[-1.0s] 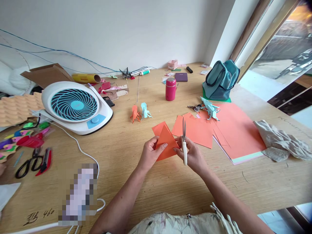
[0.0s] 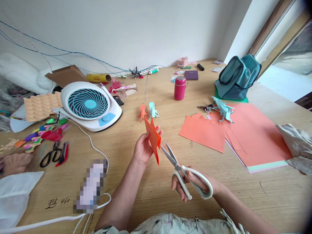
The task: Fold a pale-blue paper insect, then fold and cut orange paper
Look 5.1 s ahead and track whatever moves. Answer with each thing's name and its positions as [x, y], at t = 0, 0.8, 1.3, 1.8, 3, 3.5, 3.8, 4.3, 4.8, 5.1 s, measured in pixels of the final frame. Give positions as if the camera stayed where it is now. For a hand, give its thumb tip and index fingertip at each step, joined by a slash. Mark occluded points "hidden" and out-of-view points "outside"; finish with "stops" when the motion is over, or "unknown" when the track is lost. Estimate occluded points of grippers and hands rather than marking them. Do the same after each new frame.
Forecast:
folded orange paper triangle: [154, 140] [158, 141] [157, 141] [156, 141] [175, 163] [168, 152] [167, 151] [178, 165] [188, 160] [189, 152]
white-handled scissors: [181, 172] [184, 165] [184, 164] [183, 164] [201, 143] [233, 134] [246, 130] [245, 136] stops
orange paper offcut strip: hidden hidden hidden hidden [181, 141] [224, 147] [248, 150] stops
left hand: [151, 133]/[154, 128] [157, 136]/[157, 132] [156, 135]/[155, 132] [155, 135]/[154, 132] [175, 158]/[177, 154] [171, 145]/[169, 145] [166, 139]/[161, 147] [178, 151]/[168, 157] [178, 153]/[170, 161] [170, 147]/[169, 155]
right hand: [187, 172]/[172, 190] [186, 168]/[172, 179] [186, 166]/[177, 180] [184, 166]/[180, 181] [185, 149]/[186, 143] unknown

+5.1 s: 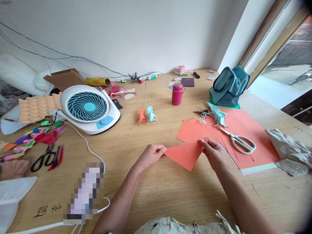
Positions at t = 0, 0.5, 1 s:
folded orange paper triangle: [185, 155] [174, 161] [172, 172]
left hand: [167, 149]/[167, 157] [165, 147]/[163, 151] [172, 153]/[167, 157]
right hand: [200, 140]/[200, 146] [183, 161]/[185, 165] [175, 162]/[186, 169]

